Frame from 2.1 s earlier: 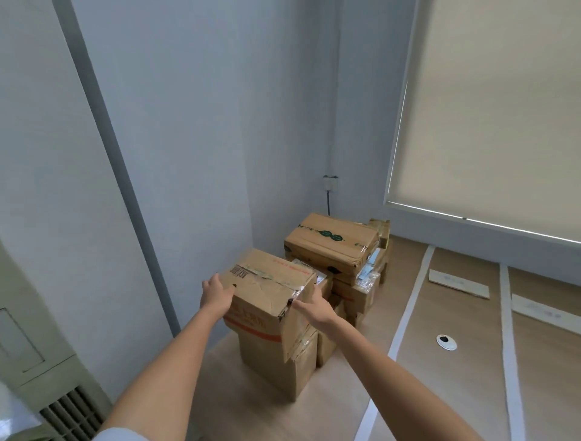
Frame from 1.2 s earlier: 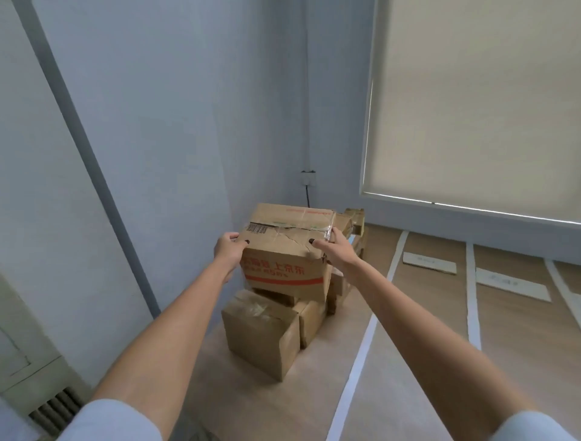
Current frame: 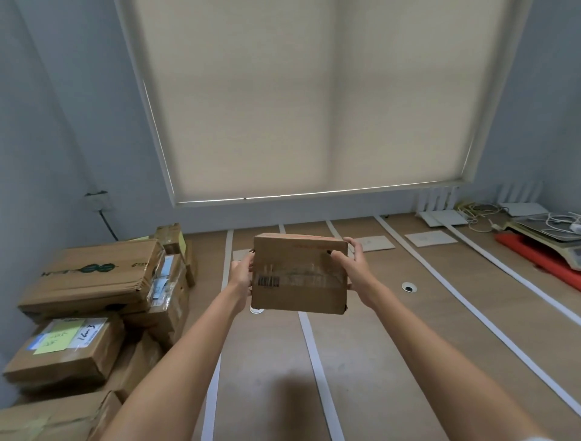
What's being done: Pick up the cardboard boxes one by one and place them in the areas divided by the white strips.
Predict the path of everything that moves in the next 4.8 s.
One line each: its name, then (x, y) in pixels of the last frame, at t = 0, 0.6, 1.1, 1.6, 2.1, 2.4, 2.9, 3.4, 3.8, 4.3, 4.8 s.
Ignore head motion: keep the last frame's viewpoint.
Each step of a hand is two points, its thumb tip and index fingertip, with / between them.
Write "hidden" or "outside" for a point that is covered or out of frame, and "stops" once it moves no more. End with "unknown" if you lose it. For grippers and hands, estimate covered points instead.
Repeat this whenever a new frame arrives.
cardboard box with red stripe and lettering: (300, 274) (277, 270) (274, 271) (273, 275) (290, 310) (313, 301) (406, 277) (451, 251) (461, 234) (454, 241) (453, 242)
left hand: (255, 252)/(261, 263) (241, 272)/(244, 267) (227, 259)/(243, 259) (237, 263)/(223, 254) (258, 299)/(251, 290) (283, 291)/(276, 281) (386, 271)/(374, 262) (439, 248)/(423, 238) (450, 231)/(444, 225) (444, 237)/(438, 231) (452, 229)/(439, 222)
right hand: (329, 248)/(340, 238) (311, 266)/(322, 256) (316, 241)/(300, 253) (303, 262)/(307, 257) (317, 294)/(311, 289) (342, 289)/(337, 284) (436, 265)/(430, 259) (482, 241)/(474, 236) (488, 227)/(486, 225) (480, 233)/(477, 230) (488, 226)/(488, 216)

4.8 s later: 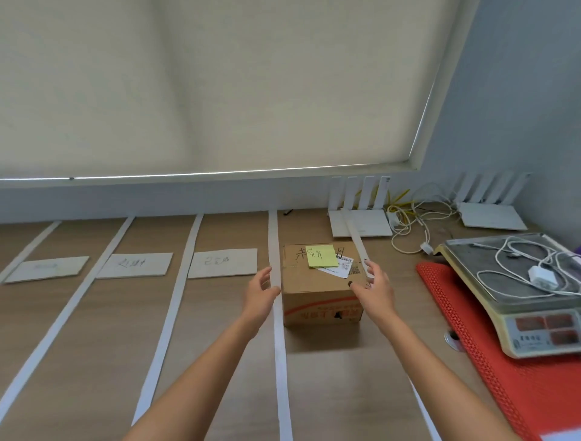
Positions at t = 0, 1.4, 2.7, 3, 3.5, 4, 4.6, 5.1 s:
left hand: (278, 286)/(270, 265) outside outside outside outside outside outside outside
right hand: (352, 283)/(363, 259) outside outside outside outside outside outside outside

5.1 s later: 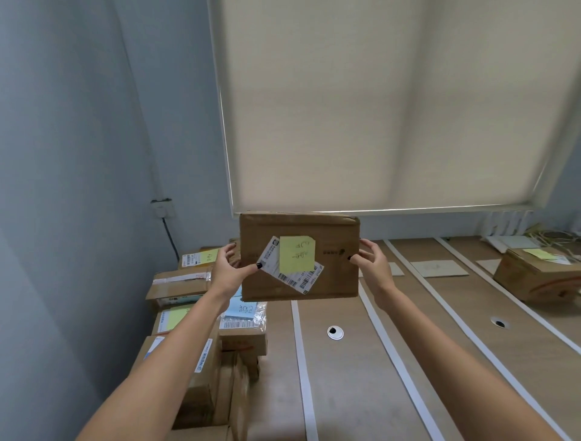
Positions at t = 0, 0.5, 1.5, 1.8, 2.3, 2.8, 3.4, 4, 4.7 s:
flat cardboard box with green leaf logo: (300, 257) (300, 267) (424, 311) (453, 310) (509, 306) outside outside (570, 326) (565, 315)
left hand: (260, 263)/(237, 244) (256, 269)/(239, 255) (426, 319)/(398, 304) (465, 314)/(435, 298) (535, 310)/(506, 292) outside outside outside/(565, 303) outside/(574, 295)
right hand: (350, 257)/(358, 240) (348, 270)/(353, 244) (503, 307)/(494, 293) (540, 309)/(529, 294) outside outside outside outside outside

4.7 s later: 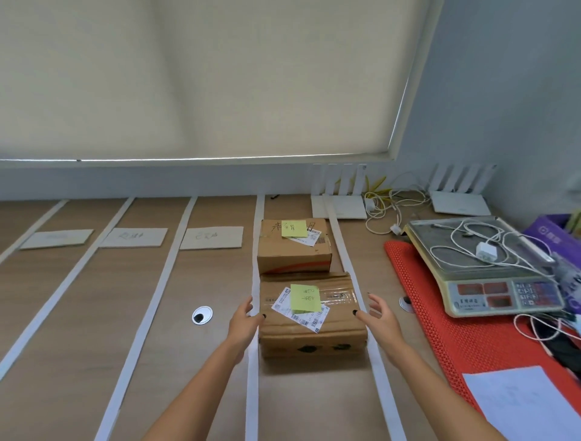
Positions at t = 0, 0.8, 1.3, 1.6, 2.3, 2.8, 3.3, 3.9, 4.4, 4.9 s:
left hand: (263, 315)/(251, 296) (73, 368)/(79, 331) outside outside outside outside outside outside outside outside
right hand: (354, 312)/(366, 294) (162, 357)/(183, 319) outside/(2, 334) outside outside outside outside outside outside outside

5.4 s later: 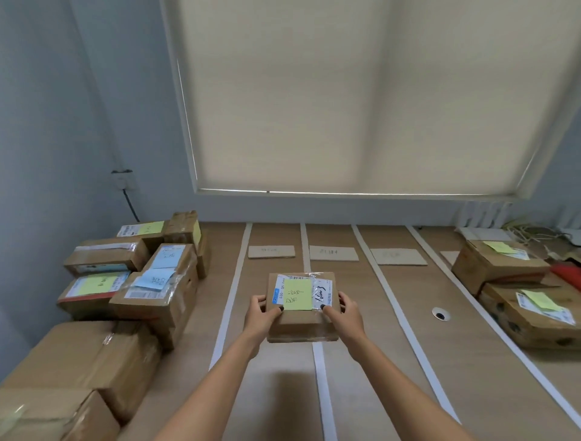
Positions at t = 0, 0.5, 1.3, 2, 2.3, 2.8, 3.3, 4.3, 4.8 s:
small cardboard box with blue-white label and yellow note: (302, 306) (344, 308) (392, 330) (522, 341) (546, 346) (565, 365) (552, 365) (552, 355) (552, 355)
left hand: (279, 305)/(269, 298) (327, 308)/(316, 299) (382, 327)/(370, 318) (552, 344)/(529, 334) (573, 347)/(552, 338) outside/(572, 349) outside/(562, 345) (554, 336)/(532, 315) (497, 290)/(479, 261)
right hand: (325, 306)/(329, 291) (377, 308)/(380, 290) (434, 332)/(434, 316) outside outside outside outside outside/(577, 313) (542, 291)/(533, 261)

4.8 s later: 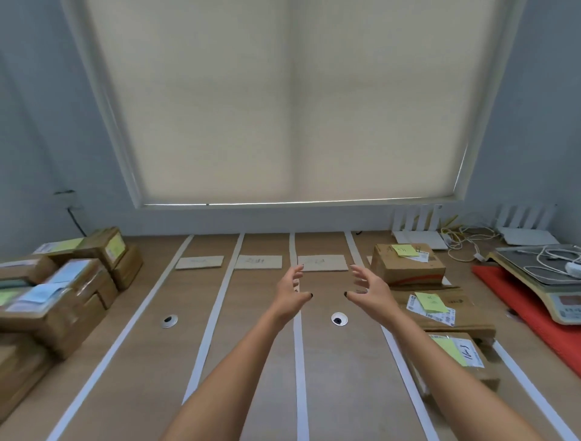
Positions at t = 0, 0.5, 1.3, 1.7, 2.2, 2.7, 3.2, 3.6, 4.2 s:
plain cardboard box with clear tape across its seam: hidden outside outside outside outside outside outside (98, 292) (156, 301)
left hand: (309, 294)/(303, 267) (246, 310)/(239, 278) (105, 322)/(110, 294) outside outside outside outside (15, 282)/(28, 276) (86, 270)/(87, 277)
right hand: (346, 294)/(350, 264) (263, 311)/(268, 281) (103, 325)/(121, 297) outside outside outside outside (73, 272)/(107, 257) (150, 278)/(163, 282)

